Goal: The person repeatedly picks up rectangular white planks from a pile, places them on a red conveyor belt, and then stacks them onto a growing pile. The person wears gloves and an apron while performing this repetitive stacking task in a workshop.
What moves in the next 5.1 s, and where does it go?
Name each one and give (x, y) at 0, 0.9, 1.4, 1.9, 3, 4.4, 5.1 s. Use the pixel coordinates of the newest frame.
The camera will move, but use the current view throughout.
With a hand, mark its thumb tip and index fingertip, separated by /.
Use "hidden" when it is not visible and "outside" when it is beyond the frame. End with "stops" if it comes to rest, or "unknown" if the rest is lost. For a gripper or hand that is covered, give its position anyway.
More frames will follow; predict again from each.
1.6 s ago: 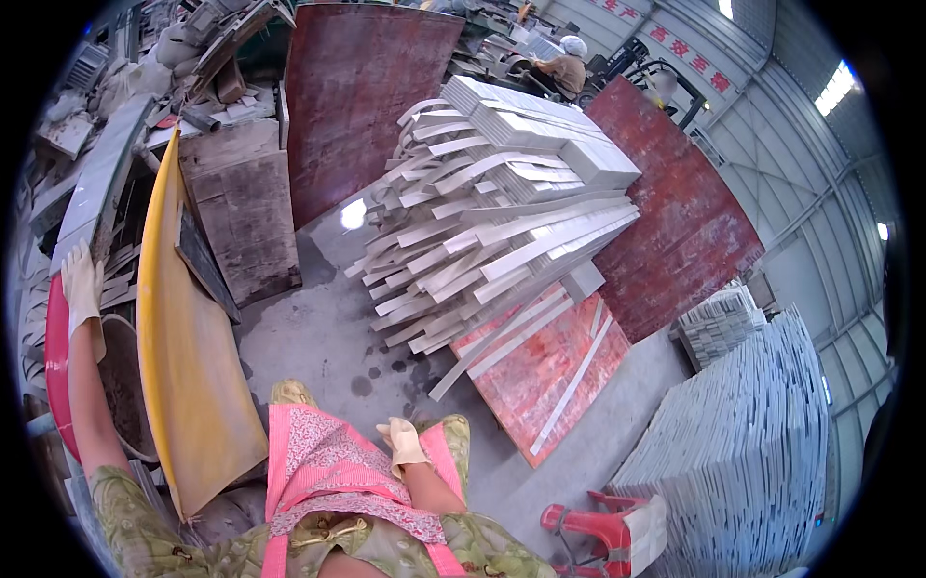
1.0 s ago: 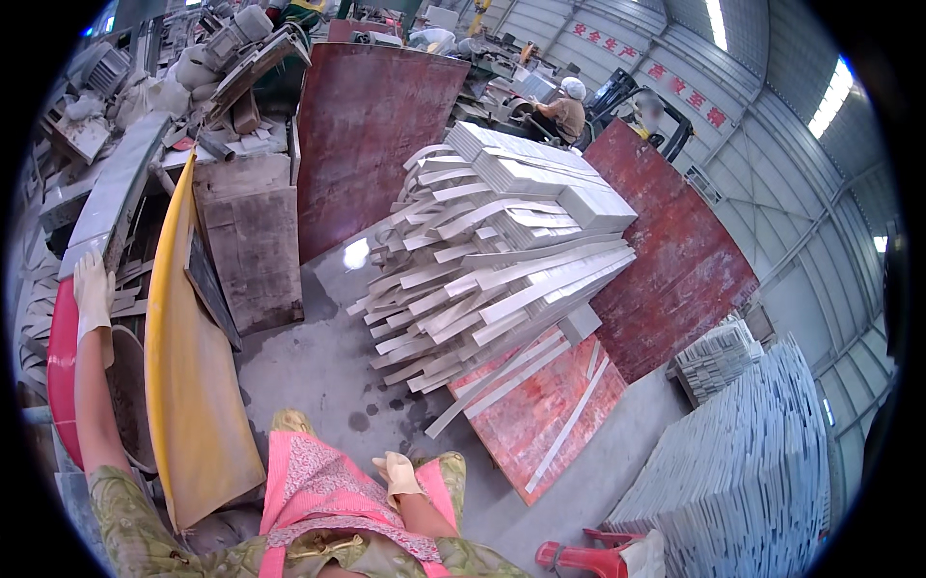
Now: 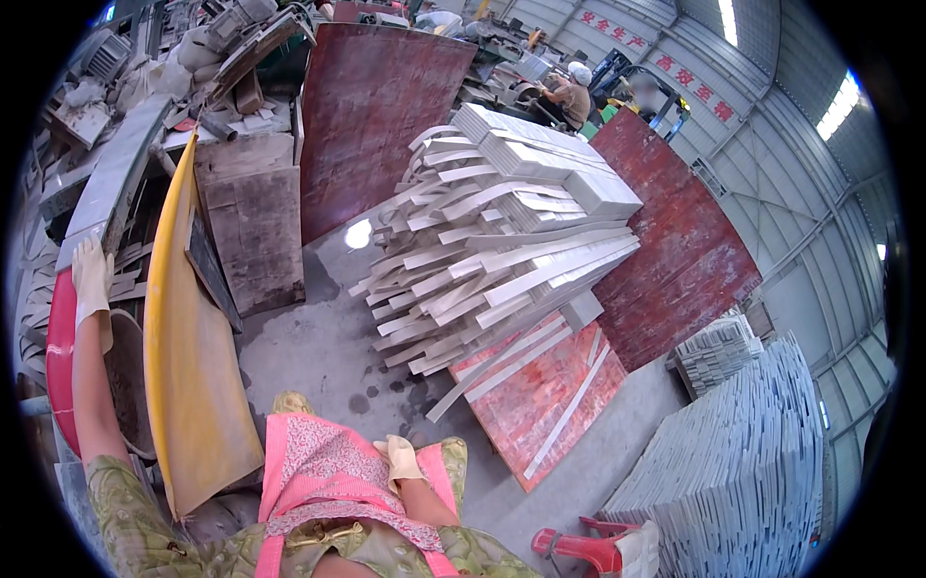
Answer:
left hand: (102, 256)/(89, 232) (102, 256)/(88, 233) (103, 255)/(88, 231) (102, 254)/(89, 233) (101, 253)/(88, 233) (104, 248)/(92, 252) (104, 248)/(92, 248)

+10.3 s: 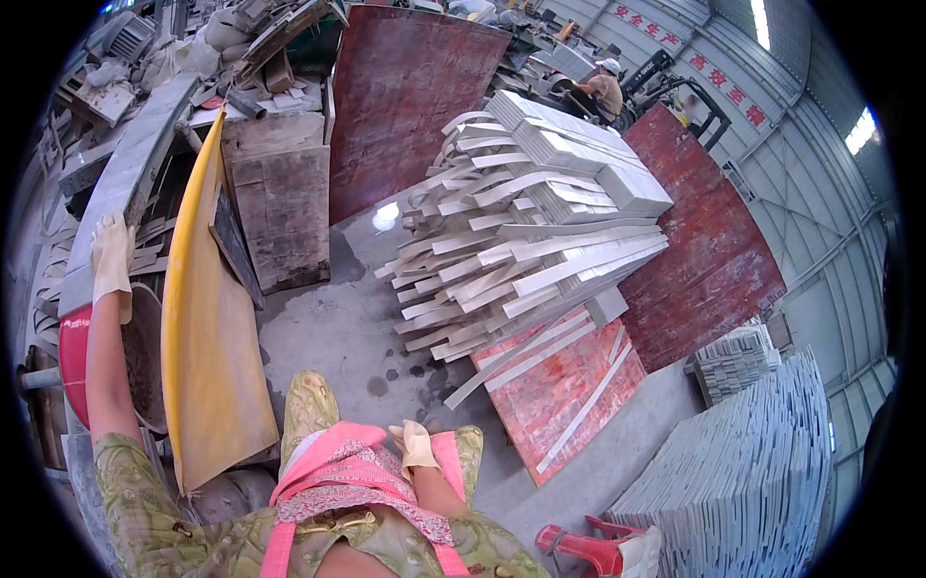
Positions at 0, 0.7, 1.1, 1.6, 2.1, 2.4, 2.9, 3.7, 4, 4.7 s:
left hand: (125, 229)/(113, 211) (126, 227)/(114, 210) (126, 227)/(114, 210) (126, 227)/(114, 211) (126, 228)/(113, 208) (103, 275)/(90, 247) (131, 286)/(111, 257) (113, 321)/(101, 330) (104, 320)/(96, 335) (85, 322)/(77, 336)
right hand: (407, 421)/(403, 420) (408, 420)/(403, 420) (408, 421)/(404, 420) (408, 422)/(403, 420) (410, 418)/(403, 416) (398, 387)/(390, 390) (362, 228)/(357, 236) (365, 208)/(359, 213) (357, 236)/(354, 241) (337, 235)/(337, 241)

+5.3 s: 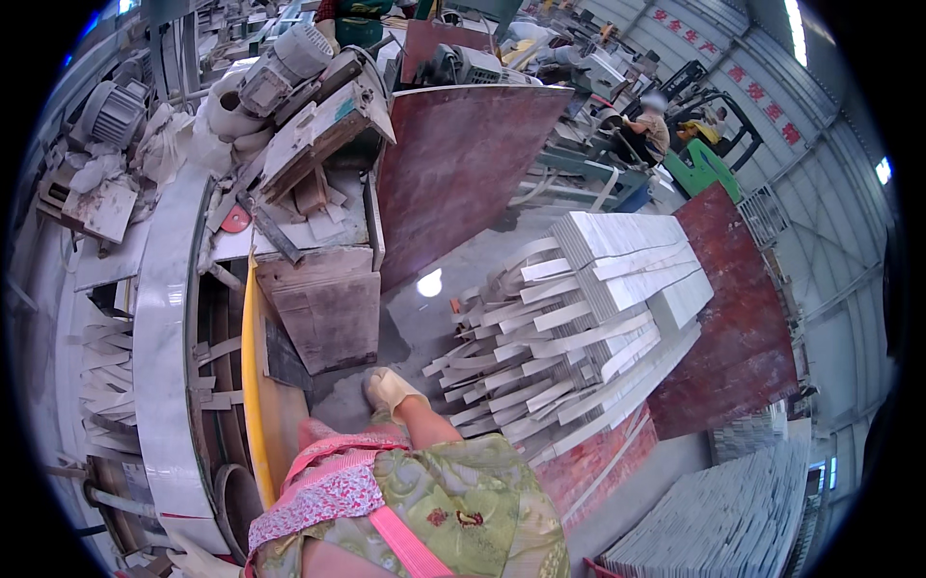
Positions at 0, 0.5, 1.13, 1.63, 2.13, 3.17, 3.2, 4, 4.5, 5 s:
right hand: (369, 383)/(368, 391) (385, 388)/(383, 390) (393, 390)/(393, 390) (383, 386)/(380, 389) (375, 385)/(372, 390) (389, 377)/(390, 384) (389, 376)/(390, 383) (384, 376)/(384, 381) (385, 380)/(384, 383) (378, 385)/(380, 389)

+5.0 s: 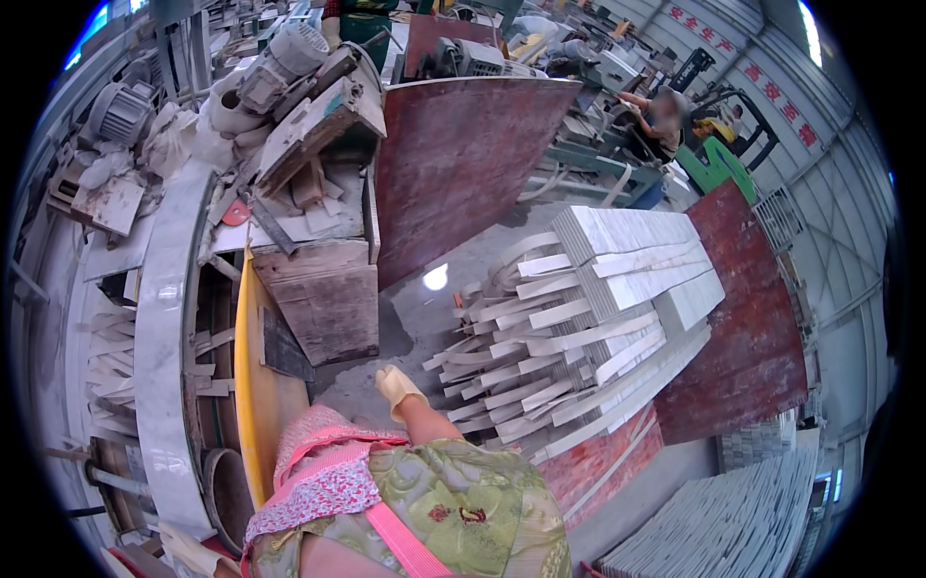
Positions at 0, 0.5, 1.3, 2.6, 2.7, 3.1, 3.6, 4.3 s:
stack of short white planks: hidden hidden (183, 509) (193, 514) (185, 511) (188, 516) (165, 499) (167, 471)
short white plank: hidden hidden hidden hidden hidden hidden (169, 461) (150, 447)
left hand: (157, 518)/(160, 523) (162, 525)/(165, 532) (164, 523)/(168, 524) (183, 523)/(190, 516) (177, 512)/(179, 506) (181, 519)/(182, 520) (150, 495)/(156, 483) (157, 467)/(149, 472)
right hand: (376, 377)/(378, 381) (373, 377)/(374, 382) (383, 361)/(384, 368) (181, 511)/(171, 487) (186, 526)/(174, 495) (201, 497)/(173, 465) (174, 497)/(169, 478) (157, 446)/(161, 443)

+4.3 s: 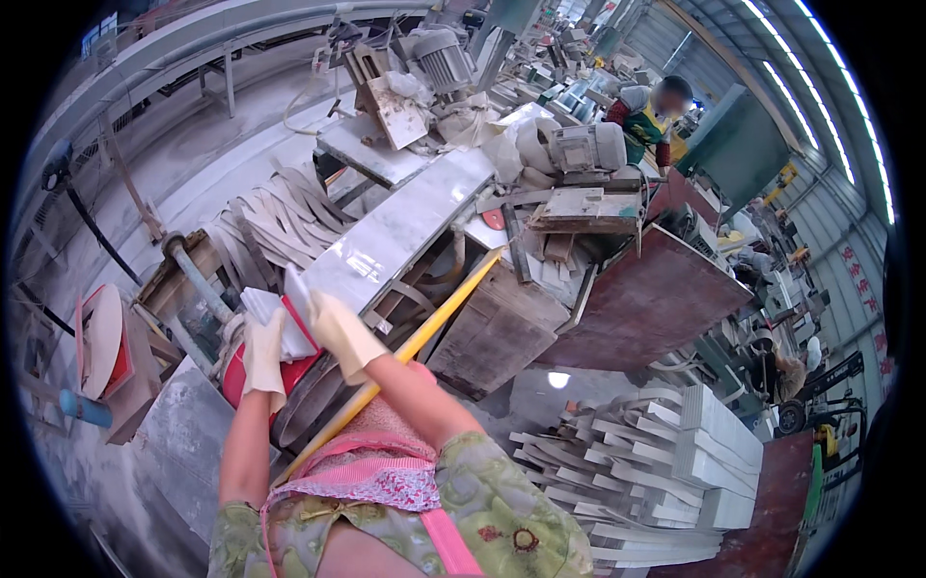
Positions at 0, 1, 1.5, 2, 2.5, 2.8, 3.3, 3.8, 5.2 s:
stack of short white planks: (278, 324) (287, 294) (303, 304) (308, 311) (307, 315) (306, 313) (307, 320) (304, 320) (297, 328)
short white plank: hidden hidden hidden hidden hidden (328, 300) (379, 237) (397, 232) hidden
left hand: (277, 312)/(256, 307) (301, 281)/(263, 285) (312, 283)/(267, 273) (318, 286)/(317, 282) (319, 286)/(314, 282) (321, 284)/(319, 267) (317, 290)/(315, 281) (313, 296)/(312, 275) (302, 311)/(302, 287)
right hand: (307, 302)/(309, 304) (312, 294)/(311, 291) (341, 291)/(350, 264) (330, 280)/(337, 277) (362, 260)/(366, 254) (327, 282)/(326, 285) (377, 248)/(384, 234) (329, 269)/(327, 265) (397, 233)/(413, 207)

